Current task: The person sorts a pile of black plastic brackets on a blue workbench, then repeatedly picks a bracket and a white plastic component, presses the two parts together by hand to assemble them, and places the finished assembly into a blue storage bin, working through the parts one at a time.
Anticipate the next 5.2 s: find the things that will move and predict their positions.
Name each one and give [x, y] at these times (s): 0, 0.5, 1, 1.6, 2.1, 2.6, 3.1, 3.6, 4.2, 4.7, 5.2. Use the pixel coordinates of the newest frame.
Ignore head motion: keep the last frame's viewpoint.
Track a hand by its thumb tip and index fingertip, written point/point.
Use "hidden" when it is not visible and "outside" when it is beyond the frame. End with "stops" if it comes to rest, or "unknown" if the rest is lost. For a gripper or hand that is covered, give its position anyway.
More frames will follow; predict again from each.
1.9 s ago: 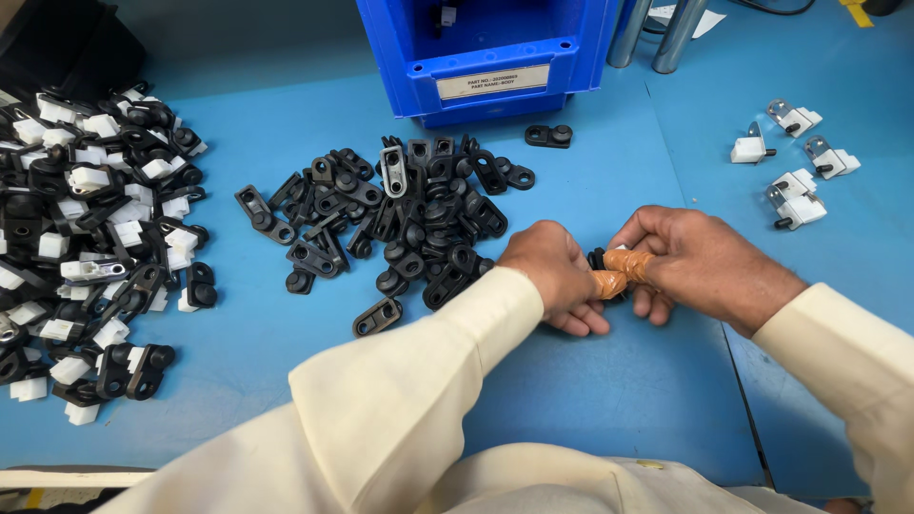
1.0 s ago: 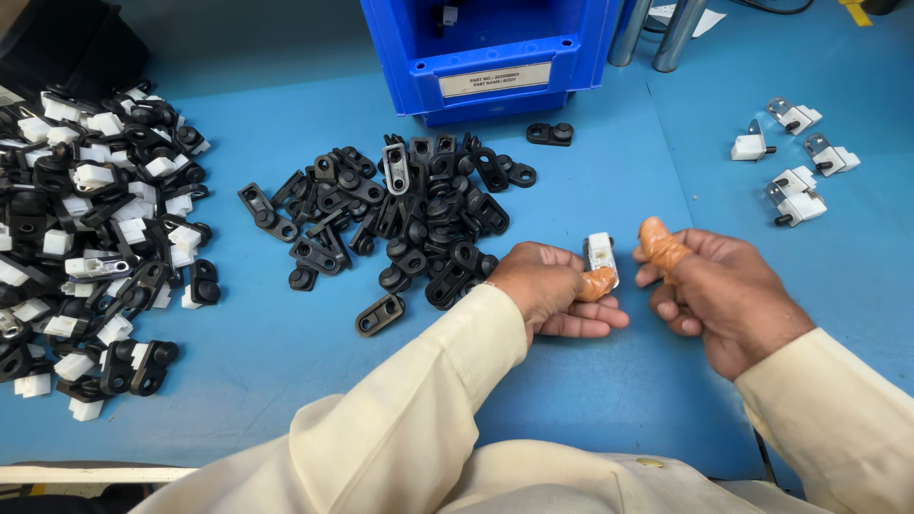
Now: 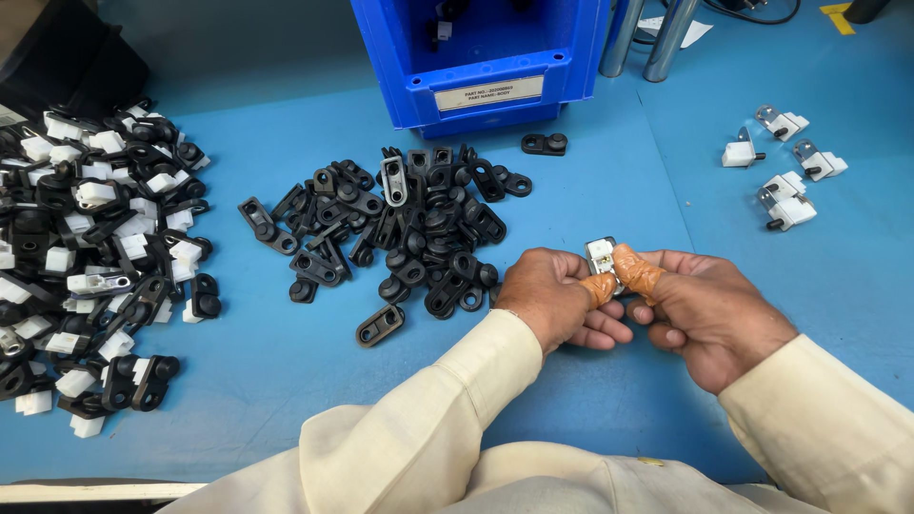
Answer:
black plastic bracket: [610, 257] [607, 251] [594, 243] [600, 243] [617, 249] [629, 267] [637, 264] [653, 256] [658, 253] [639, 257] outside
white plastic component with metal tab: [601, 258] [596, 249] [604, 242] [611, 242] [626, 251] [632, 271] [645, 262] [658, 254] [649, 255] [641, 255] outside
left hand: [611, 275]/[611, 287] [595, 277]/[608, 284] [611, 266]/[611, 277] [609, 271]/[611, 272] [632, 272]/[617, 249] [636, 286]/[624, 266] [638, 284]/[627, 270] [640, 277]/[632, 270] [651, 275]/[632, 266] [639, 282]/[630, 255] [527, 273]/[520, 258]
right hand: [627, 266]/[620, 280] [638, 256]/[619, 275] [641, 261]/[630, 273] [648, 275]/[636, 265] [662, 270]/[650, 269] [675, 267]/[659, 266] [675, 262]/[664, 269] [692, 256]/[672, 270] [682, 263]/[668, 255] [682, 267]/[663, 249] [609, 62]/[596, 69]

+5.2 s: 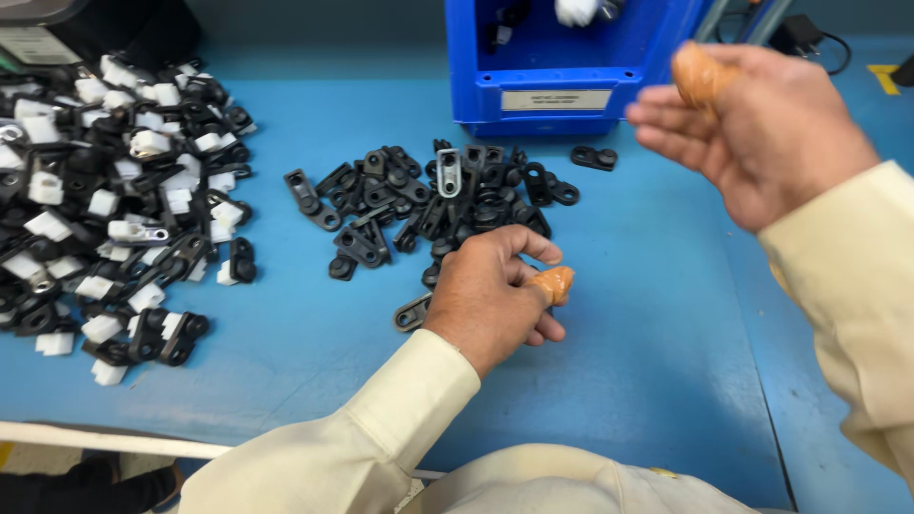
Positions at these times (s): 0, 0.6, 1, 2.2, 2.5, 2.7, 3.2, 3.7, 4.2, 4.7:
black plastic bracket: [594, 157] [589, 172] [632, 287] [626, 326] [638, 322] [664, 314] [661, 320] [642, 308] stops
white plastic component with metal tab: [783, 194] [783, 194] [783, 194] [702, 257] [703, 256] [687, 284] [674, 293] [663, 298] [657, 306] [656, 297]
left hand: [568, 283]/[559, 268] [554, 303]/[561, 273] [633, 297]/[633, 282] [623, 309]/[597, 303] [623, 304]/[607, 305] [640, 300]/[628, 300] [640, 315]/[622, 328] [625, 296]/[628, 318] [626, 298]/[630, 313] [631, 304]/[629, 304]
right hand: [676, 90]/[659, 95] [600, 186]/[607, 165] [717, 234]/[710, 221] [689, 270]/[709, 240] [696, 273]/[710, 249] [686, 304]/[695, 281] [673, 311]/[683, 277] [661, 312]/[673, 283] [678, 330]/[661, 289] [656, 316]/[658, 280]

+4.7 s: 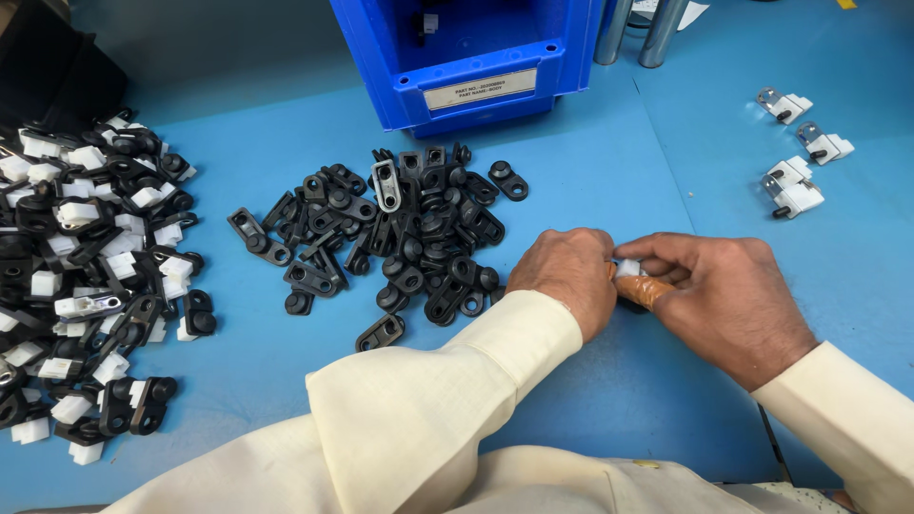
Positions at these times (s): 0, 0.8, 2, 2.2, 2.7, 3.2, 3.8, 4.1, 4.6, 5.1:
black plastic bracket: [612, 278] [609, 271] [615, 292] [609, 273] [611, 275] [582, 261] [608, 264] [602, 249] stops
white plastic component with metal tab: [627, 268] [623, 262] [620, 256] [624, 264] [624, 282] [594, 262] [607, 258] [595, 247] [601, 244] [601, 241]
left hand: [604, 280]/[603, 279] [608, 293]/[611, 299] [599, 292]/[604, 296] [617, 295]/[612, 300] [630, 293]/[613, 302] [587, 287]/[594, 282] [606, 280]/[599, 283] [598, 275]/[598, 271] [600, 274]/[605, 267] [614, 267]/[608, 267]
right hand: [632, 286]/[629, 249] [649, 270]/[623, 244] [627, 271]/[620, 241] [622, 266]/[619, 259] [628, 263]/[631, 280] [636, 229]/[635, 260] [641, 263]/[621, 261] [638, 273]/[624, 265] [646, 251]/[627, 267] [654, 253]/[632, 268]

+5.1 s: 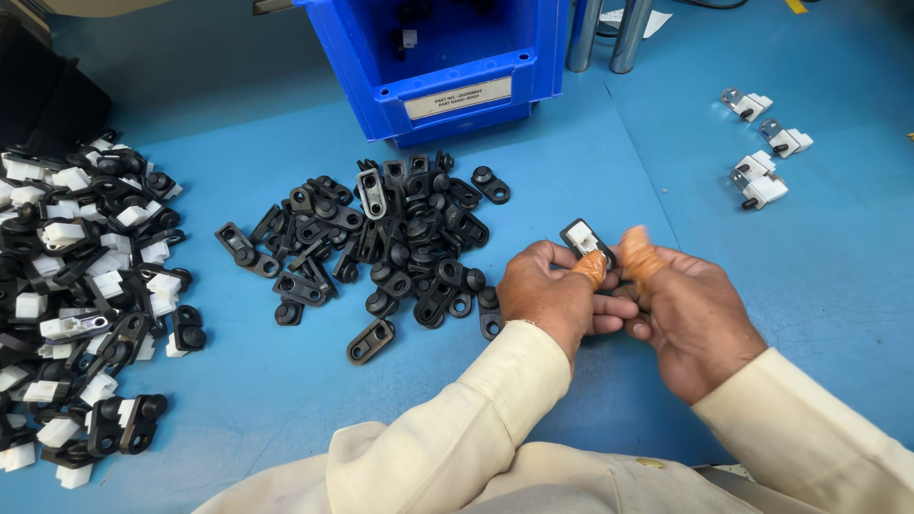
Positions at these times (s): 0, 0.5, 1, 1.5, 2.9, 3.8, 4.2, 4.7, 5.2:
black plastic bracket: [588, 246] [612, 253] [622, 251] [617, 239] [510, 63] [458, 33] stops
white plastic component with metal tab: [583, 240] [601, 252] [619, 254] [622, 233] [518, 46] [442, 37] stops
black plastic bracket: [491, 184] [491, 184] [491, 184] [491, 184] [491, 184] [574, 268] [605, 314] [614, 322] [616, 325]
white plastic component with metal tab: [787, 140] [787, 140] [787, 140] [787, 140] [787, 140] [787, 140] [790, 134] [884, 175] [890, 178]
left hand: [596, 265]/[590, 265] [604, 263]/[604, 239] [622, 266]/[602, 255] [611, 251]/[602, 246] [480, 241]/[489, 241] [570, 254]/[567, 242] [581, 313]/[589, 280] [591, 324]/[601, 304] [596, 325]/[603, 307]
right hand: [634, 250]/[614, 265] [655, 238]/[637, 259] [676, 244]/[650, 246] [668, 248]/[648, 245] [587, 82]/[572, 74] [661, 224]/[641, 231] [777, 121]/[786, 118] [864, 202]/[873, 175] [864, 167]/[899, 155]

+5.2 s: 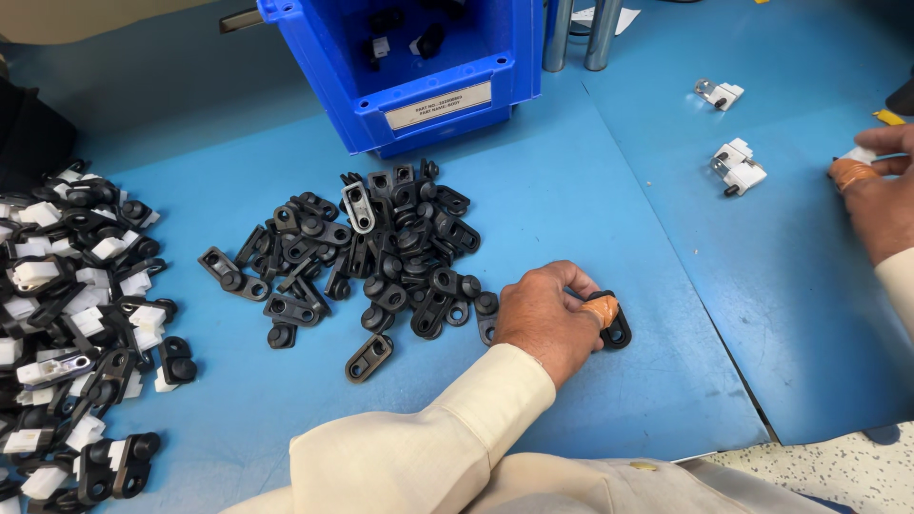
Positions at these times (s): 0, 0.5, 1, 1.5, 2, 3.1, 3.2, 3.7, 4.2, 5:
black plastic bracket: [610, 320] [613, 313] [616, 285] [612, 286] [628, 288] [638, 279] [635, 279] [623, 269] [612, 267] [607, 258]
white plastic component with metal tab: [857, 157] [847, 161] [662, 254] [672, 264] [655, 258] [655, 257] [653, 257] [637, 260] [630, 265] [624, 247]
left hand: [590, 321]/[595, 302] [588, 313]/[589, 296] [596, 289]/[592, 270] [588, 285]/[584, 270] [605, 282]/[594, 275] [622, 281]/[603, 289] [621, 279]/[600, 290] [598, 268]/[606, 284] [591, 277]/[597, 296] [594, 263]/[589, 263]
right hand: [832, 147]/[862, 134] [827, 167]/[865, 138] [671, 274]/[676, 242] [669, 282]/[670, 245] [653, 271]/[660, 237] [653, 274]/[662, 243] [651, 276]/[660, 243] [637, 280]/[638, 242] [646, 283]/[625, 246] [620, 264]/[617, 232]

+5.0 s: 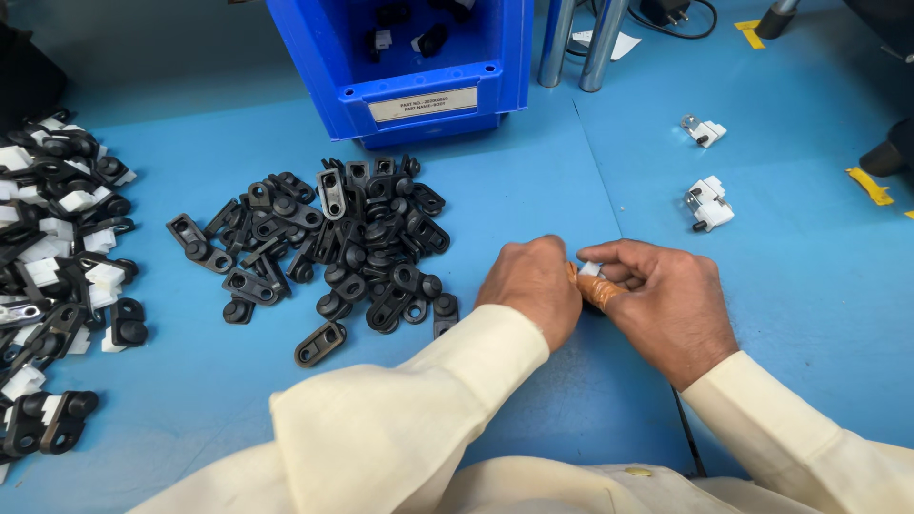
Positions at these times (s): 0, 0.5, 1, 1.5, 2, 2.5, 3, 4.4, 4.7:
black plastic bracket: [576, 278] [574, 273] [583, 293] [578, 294] [584, 295] [573, 273] [563, 268] [563, 252] [567, 251]
white plastic component with metal tab: [590, 270] [586, 264] [584, 259] [579, 268] [585, 277] [585, 278] [574, 269] [562, 246] [564, 246]
left hand: [563, 282]/[559, 281] [568, 290]/[567, 297] [563, 289]/[563, 290] [582, 288]/[560, 292] [572, 290]/[568, 291] [596, 287]/[572, 297] [573, 287]/[563, 290] [569, 270]/[562, 274] [565, 271]/[560, 268]
right hand: [589, 286]/[590, 254] [623, 291]/[587, 251] [588, 268]/[585, 246] [594, 267]/[578, 249] [591, 261]/[588, 247] [584, 262]/[591, 271] [589, 247]/[591, 264] [595, 258]/[585, 274] [596, 246]/[586, 263]

